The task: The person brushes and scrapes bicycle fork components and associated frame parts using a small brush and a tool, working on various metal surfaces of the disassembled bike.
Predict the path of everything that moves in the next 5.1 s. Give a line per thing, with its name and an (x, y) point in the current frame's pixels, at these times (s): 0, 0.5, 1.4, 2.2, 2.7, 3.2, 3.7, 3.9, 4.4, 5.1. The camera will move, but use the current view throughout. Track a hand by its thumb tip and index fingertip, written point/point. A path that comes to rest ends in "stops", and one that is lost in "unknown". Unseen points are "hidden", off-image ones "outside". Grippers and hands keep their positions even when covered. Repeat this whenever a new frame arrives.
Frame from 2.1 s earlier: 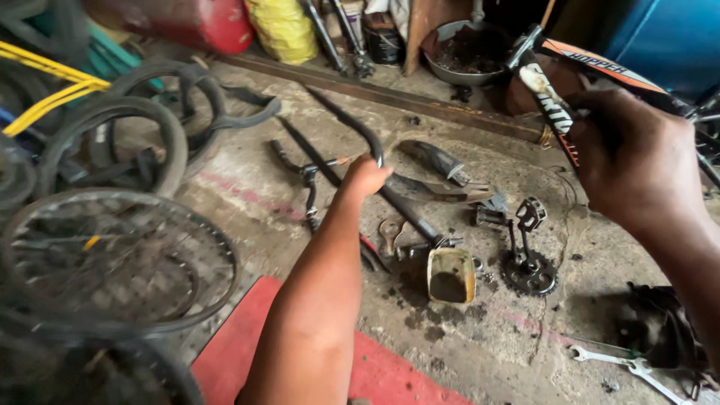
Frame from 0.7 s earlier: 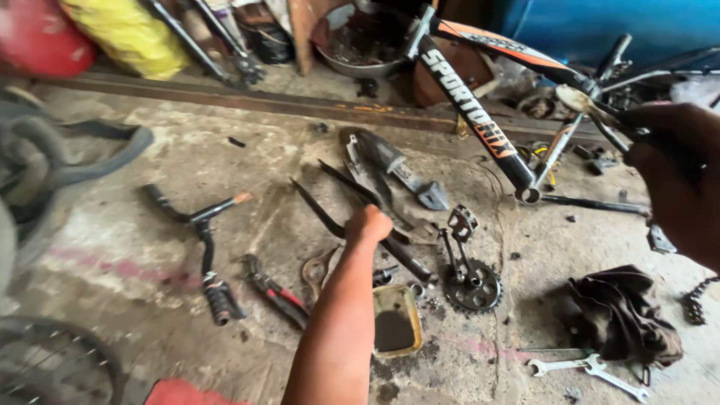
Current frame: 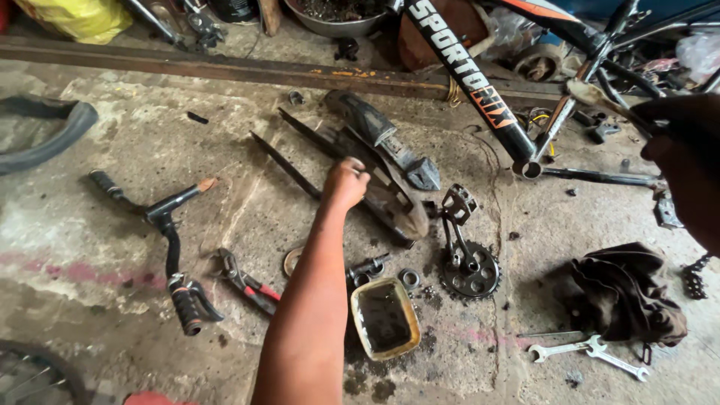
small toothbrush: (613, 106) (463, 146) (389, 292) (406, 270) outside hidden hidden hidden hidden hidden
Y-shaped metal bracket with hole: (292, 262) (292, 262) (304, 247) (284, 189) (239, 260) outside outside hidden hidden outside
left hand: (366, 174)/(361, 166) (334, 256)/(333, 246) (308, 268)/(304, 268) (303, 231)/(292, 188) (196, 216)/(287, 198) (198, 386)/(422, 294) (297, 323)/(406, 295) (399, 373)/(494, 317) unknown
right hand: (658, 141)/(646, 108) (465, 147)/(455, 141) (407, 289)/(396, 289) (423, 291)/(420, 269) outside unknown

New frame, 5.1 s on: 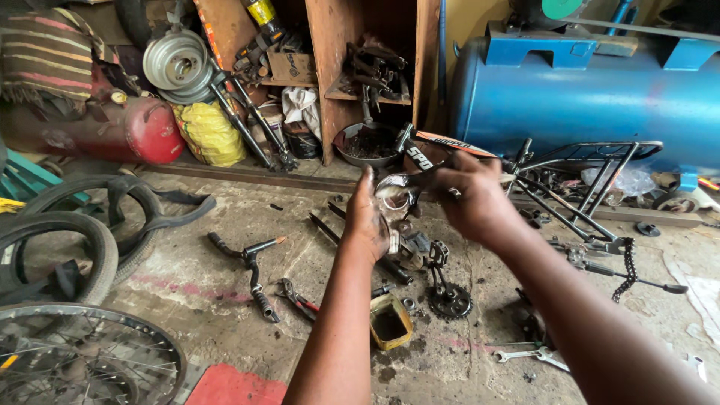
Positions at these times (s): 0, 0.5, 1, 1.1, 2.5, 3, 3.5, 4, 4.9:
small toothbrush: (416, 177) (407, 175) (403, 182) (395, 195) (417, 180) (408, 175) (408, 189) (405, 155) (403, 195)
Y-shaped metal bracket with hole: (394, 200) (386, 196) (386, 186) (383, 186) (390, 183) (390, 188) (387, 187) (393, 189) (364, 181)
left hand: (366, 168)/(401, 179) (345, 163)/(369, 172) (366, 165)/(382, 176) (360, 163)/(380, 171) (369, 175)/(389, 173) (368, 183)/(384, 179) (362, 185)/(385, 180) (371, 179)/(389, 160) (342, 169)/(370, 154)
right hand: (435, 194)/(430, 193) (421, 200)/(410, 197) (415, 193)/(404, 183) (417, 199)/(405, 192) (435, 196)/(427, 190) (424, 189)/(419, 177) (416, 203)/(410, 190) (416, 181)/(416, 171) (419, 207)/(410, 198)

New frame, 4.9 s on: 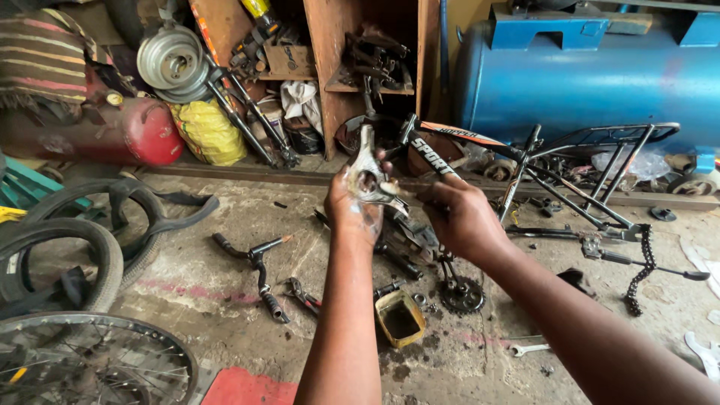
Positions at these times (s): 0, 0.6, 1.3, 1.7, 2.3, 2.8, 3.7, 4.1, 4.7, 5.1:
small toothbrush: (409, 195) (410, 195) (409, 193) (419, 169) (411, 183) (414, 181) (419, 184) (418, 184) (412, 198) (417, 199)
Y-shaped metal bracket with hole: (368, 180) (354, 171) (342, 174) (384, 191) (393, 191) (402, 210) (404, 233) (404, 237) (408, 245) (408, 247)
left hand: (345, 168)/(374, 152) (338, 159)/(357, 141) (323, 159)/(334, 140) (355, 159)/(357, 166) (353, 166)/(361, 145) (372, 166)/(385, 157) (382, 168)/(401, 175) (379, 173)/(400, 187) (376, 170)/(384, 180) (376, 170)/(401, 180)
right hand: (427, 207)/(417, 197) (429, 210)/(423, 202) (430, 207)/(425, 199) (434, 191)/(435, 184) (427, 198)/(419, 191) (430, 194)/(418, 177) (442, 186)/(437, 180) (441, 190)/(436, 183) (438, 207)/(431, 195) (439, 202)/(436, 197)

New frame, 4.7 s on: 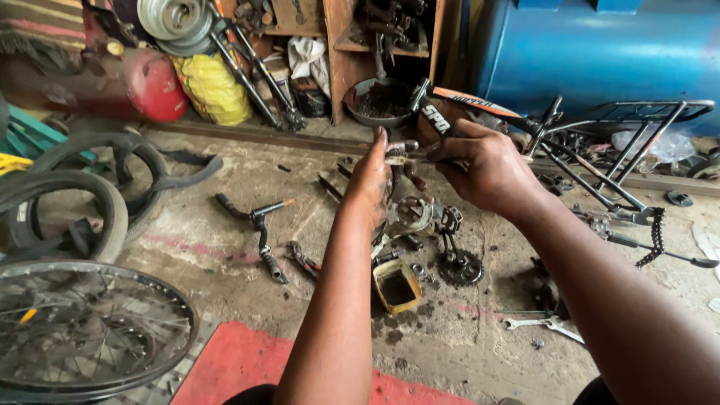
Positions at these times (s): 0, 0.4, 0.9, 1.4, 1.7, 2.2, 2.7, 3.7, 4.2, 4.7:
small toothbrush: (416, 161) (421, 163) (451, 170) (441, 154) (436, 156) (424, 174) (425, 169) (421, 167) (405, 188) (421, 173)
Y-shaped metal bracket with hole: (409, 211) (409, 213) (398, 209) (416, 181) (409, 182) (403, 182) (381, 168) (385, 176) (384, 175) (391, 176)
left hand: (381, 131)/(389, 144) (381, 130)/(407, 144) (344, 155)/(364, 160) (377, 157)/(403, 148) (374, 158)/(410, 152) (380, 149)/(410, 159) (336, 142)/(381, 130) (347, 157)/(375, 160) (350, 147)/(387, 143) (362, 151)/(396, 150)
right hand: (444, 171)/(437, 159) (445, 166)/(441, 161) (467, 199)/(466, 191) (438, 179)/(442, 171) (452, 179)/(453, 172) (445, 193)/(450, 192) (445, 186)/(449, 176) (443, 187)/(439, 176) (428, 207)/(422, 195) (442, 193)/(437, 179)

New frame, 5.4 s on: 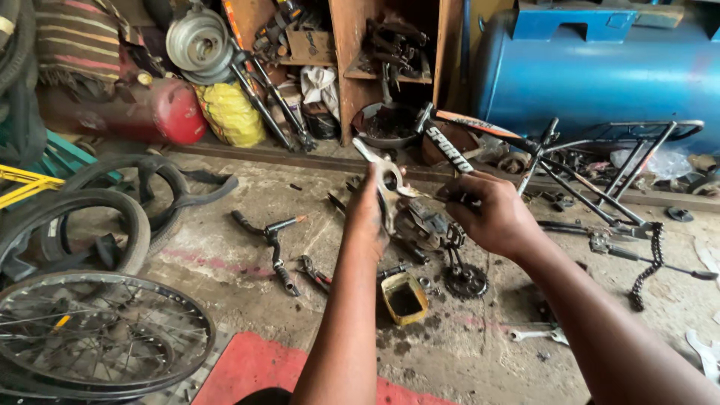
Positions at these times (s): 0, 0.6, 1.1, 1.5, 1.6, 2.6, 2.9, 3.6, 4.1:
small toothbrush: (428, 196) (412, 202) (406, 218) (417, 211) (419, 203) (452, 169) (431, 205) (445, 193) (453, 178)
Y-shaped metal bracket with hole: (386, 180) (375, 171) (374, 161) (371, 173) (380, 175) (414, 210) (424, 213) (414, 202) (397, 197)
left hand: (373, 164)/(393, 175) (349, 166)/(382, 156) (346, 153)/(378, 150) (347, 164)/(367, 146) (353, 161)/(377, 147) (421, 212)/(427, 202) (426, 230)/(423, 231) (423, 223)/(418, 223) (418, 204)/(389, 193)
right hand: (450, 207)/(447, 195) (433, 214)/(428, 211) (432, 227)/(420, 219) (443, 215)/(431, 210) (444, 212)/(438, 208) (472, 187)/(470, 177) (455, 214)/(447, 205) (467, 200)/(459, 193) (473, 192)/(470, 181)

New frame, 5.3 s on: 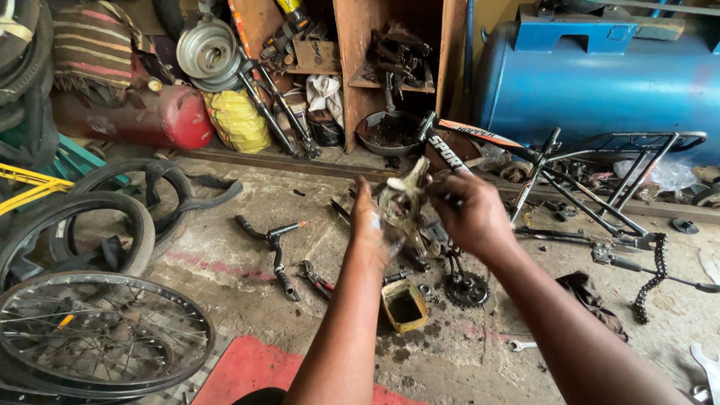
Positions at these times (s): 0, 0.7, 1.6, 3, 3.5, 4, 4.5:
small toothbrush: (414, 189) (438, 162) (415, 187) (405, 204) (414, 205) (423, 190) (438, 148)
Y-shaped metal bracket with hole: (402, 204) (395, 197) (389, 190) (358, 176) (343, 179) (334, 182) (396, 195)
left hand: (358, 179)/(380, 188) (371, 166)/(395, 175) (365, 164)/(390, 172) (324, 157)/(365, 158) (305, 164)/(336, 160) (296, 173)/(334, 160) (378, 170)/(390, 174)
right hand: (434, 200)/(427, 195) (452, 177)/(453, 174) (431, 202)/(428, 195) (429, 216)/(425, 209) (434, 216)/(434, 210) (436, 208)/(438, 207) (454, 166)/(454, 145)

